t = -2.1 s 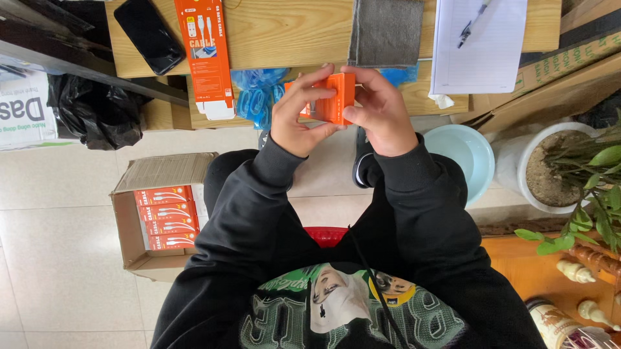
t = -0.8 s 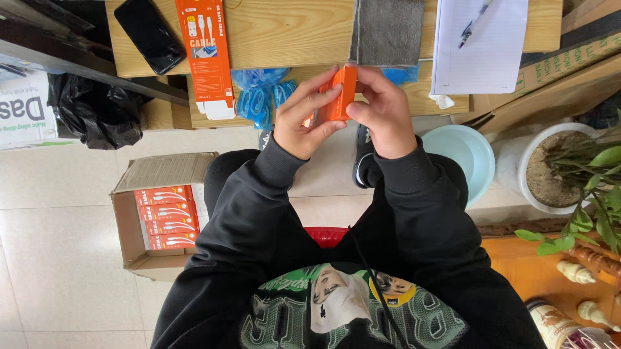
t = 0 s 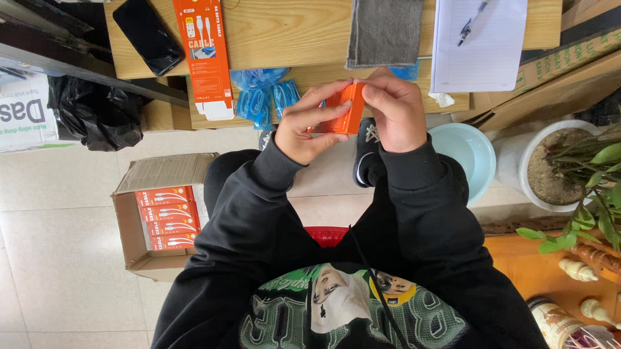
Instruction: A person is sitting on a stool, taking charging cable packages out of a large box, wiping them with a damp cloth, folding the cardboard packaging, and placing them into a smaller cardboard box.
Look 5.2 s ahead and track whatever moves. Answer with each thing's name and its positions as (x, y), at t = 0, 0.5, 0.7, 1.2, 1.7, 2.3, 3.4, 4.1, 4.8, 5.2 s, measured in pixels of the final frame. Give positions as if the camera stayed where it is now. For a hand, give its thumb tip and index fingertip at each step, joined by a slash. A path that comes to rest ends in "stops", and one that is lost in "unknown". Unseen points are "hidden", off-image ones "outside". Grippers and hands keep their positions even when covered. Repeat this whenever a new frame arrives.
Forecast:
orange cable packaging box: (337, 110) (328, 109) (325, 108) (326, 109) (327, 101) (326, 102) (331, 102) (336, 114) (339, 131) (327, 134)
left hand: (352, 142)/(353, 111) (353, 138)/(353, 108) (353, 135)/(353, 108) (355, 137)/(356, 117) (348, 125)/(332, 97) (344, 128)/(337, 97) (345, 131)/(337, 93) (356, 142)/(351, 111) (332, 131)/(331, 91) (318, 107)/(327, 85)
right hand: (365, 94)/(358, 89) (363, 93)/(355, 86) (358, 99)/(353, 86) (361, 99)/(357, 91) (343, 107)/(341, 70) (346, 114)/(340, 74) (347, 107)/(344, 73) (361, 102)/(356, 85) (371, 93)/(363, 70) (353, 96)/(353, 91)

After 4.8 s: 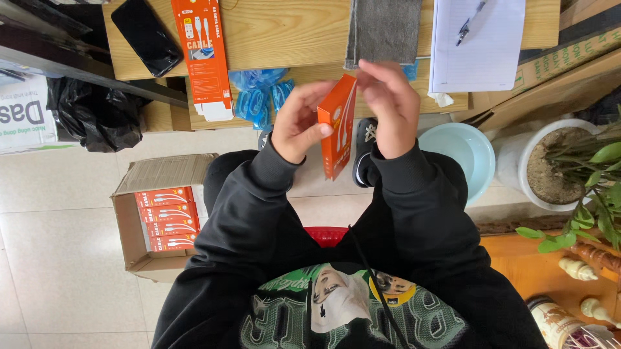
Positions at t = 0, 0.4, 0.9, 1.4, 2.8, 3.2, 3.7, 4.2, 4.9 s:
orange cable packaging box: (338, 131) (325, 133) (322, 142) (320, 147) (324, 131) (326, 136) (325, 136) (320, 95) (327, 53)
left hand: (330, 131)/(330, 91) (317, 107)/(325, 85) (318, 106)/(319, 91) (326, 109)/(326, 101) (327, 107)/(320, 99) (330, 113)/(324, 108) (321, 108)/(322, 103) (301, 100)/(294, 70) (325, 116)/(318, 100)
right hand: (369, 92)/(361, 70) (352, 96)/(351, 91) (339, 102)/(335, 91) (334, 112)/(333, 103) (337, 107)/(340, 99) (336, 112)/(339, 107) (348, 110)/(345, 98) (337, 107)/(337, 97) (356, 95)/(364, 54)

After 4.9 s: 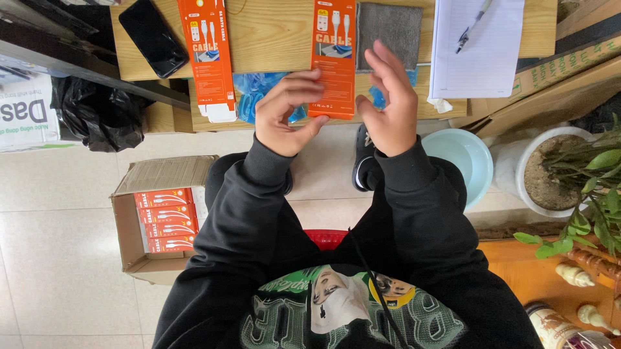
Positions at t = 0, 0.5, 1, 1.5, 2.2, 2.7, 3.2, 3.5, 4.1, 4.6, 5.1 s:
orange cable packaging box: (333, 56) (319, 76) (283, 66) (345, 99) (338, 115) (333, 121) (335, 115) (331, 112) (333, 114) (331, 114) (332, 120)
left hand: (329, 118)/(323, 102) (331, 124)/(328, 108) (275, 77)/(244, 48) (335, 114)/(319, 66) (332, 116)/(329, 86) (330, 118)/(335, 88) (333, 116)/(340, 91) (328, 113)/(332, 87) (328, 117)/(332, 91) (331, 116)/(327, 85) (333, 118)/(335, 90)
right hand: (359, 98)/(368, 58) (345, 115)/(343, 90) (329, 140)/(324, 114) (358, 98)/(376, 60) (356, 97)/(370, 64) (366, 90)/(367, 88) (367, 93)/(364, 84) (345, 112)/(353, 86) (351, 103)/(355, 86) (348, 103)/(352, 89) (348, 104)/(348, 97)

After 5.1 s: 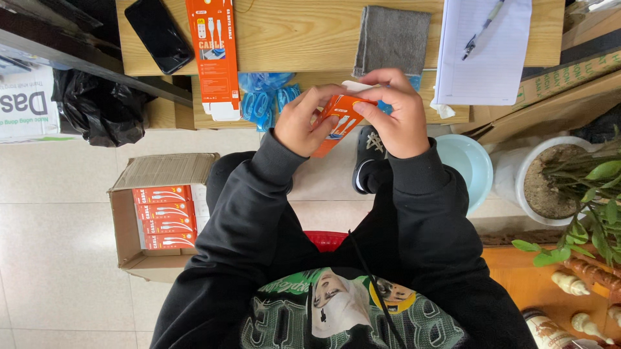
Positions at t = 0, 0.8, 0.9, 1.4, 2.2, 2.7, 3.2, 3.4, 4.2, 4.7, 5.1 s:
orange cable packaging box: (338, 122) (332, 130) (335, 129) (335, 151) (341, 168) (336, 163) (340, 165) (337, 163) (338, 170) (330, 163) (329, 162)
left hand: (338, 120)/(342, 93) (338, 112)/(335, 108) (339, 112)/(338, 110) (338, 112)/(327, 125) (340, 120)/(320, 136) (344, 132)/(325, 140) (336, 117)/(316, 138) (336, 116)/(313, 136) (340, 120)/(322, 137) (340, 121)/(328, 134) (331, 111)/(323, 128)
right hand: (354, 107)/(355, 100) (348, 113)/(347, 110) (348, 113)/(349, 112) (347, 111)/(350, 121) (350, 121)/(354, 134) (340, 142)/(353, 142) (351, 121)/(357, 134) (351, 122)/(358, 133) (346, 127)/(349, 134) (345, 127)/(352, 136) (348, 121)/(353, 131)

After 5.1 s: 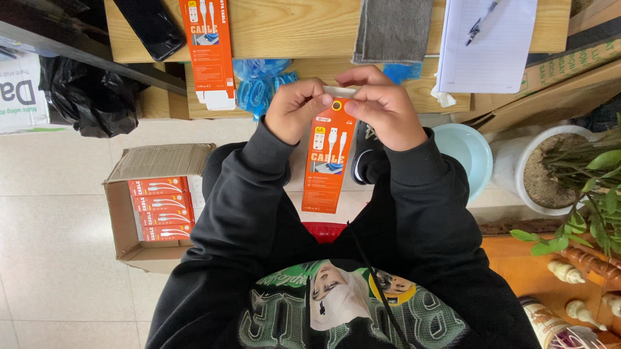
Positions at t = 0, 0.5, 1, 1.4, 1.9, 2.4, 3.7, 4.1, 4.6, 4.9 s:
orange cable packaging box: (328, 153) (333, 150) (338, 149) (320, 154) (325, 156) (330, 151) (327, 121) (334, 108) (335, 121) (334, 123)
left hand: (330, 100)/(322, 119) (340, 111)/(338, 112) (341, 111)/(326, 116) (338, 105)/(319, 125) (334, 106)/(313, 126) (340, 120)/(319, 126) (339, 102)/(327, 88) (333, 93)/(335, 70) (333, 101)/(325, 97) (337, 104)/(331, 105)
right hand: (348, 111)/(353, 122) (352, 104)/(355, 117) (356, 97)/(356, 112) (340, 123)/(347, 125) (341, 118)/(350, 128) (342, 126)/(351, 127) (352, 97)/(353, 93) (361, 88)/(359, 91) (350, 97)/(350, 100) (342, 106)/(351, 105)

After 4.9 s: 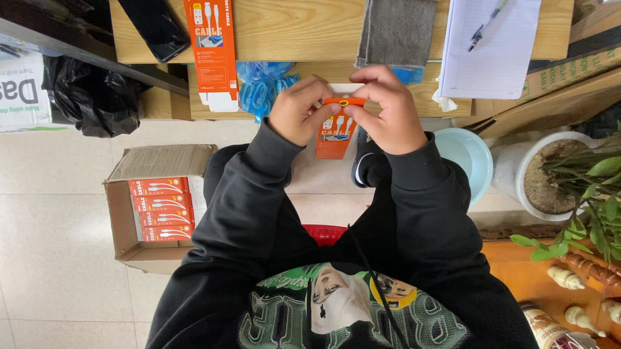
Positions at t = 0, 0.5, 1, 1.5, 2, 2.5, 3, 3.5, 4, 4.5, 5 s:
orange cable packaging box: (337, 126) (333, 148) (322, 167) (337, 137) (343, 130) (345, 125) (344, 125) (344, 136) (344, 134) (338, 142) (341, 128)
left hand: (340, 107)/(333, 108) (340, 116)/(332, 126) (340, 126)/(326, 136) (325, 98)/(322, 109) (334, 99)/(329, 106) (335, 103)/(332, 99) (322, 96)/(323, 96) (332, 109)/(325, 105) (337, 119)/(327, 118) (340, 119)/(335, 103) (338, 107)/(325, 79)
right hand: (345, 110)/(354, 109) (341, 124)/(354, 122) (340, 141)/(347, 140) (351, 109)/(353, 83) (347, 109)/(352, 84) (350, 104)/(357, 80) (345, 109)/(352, 86) (345, 111)/(350, 88) (345, 112)/(342, 98) (346, 118)/(351, 113) (363, 100)/(364, 96)

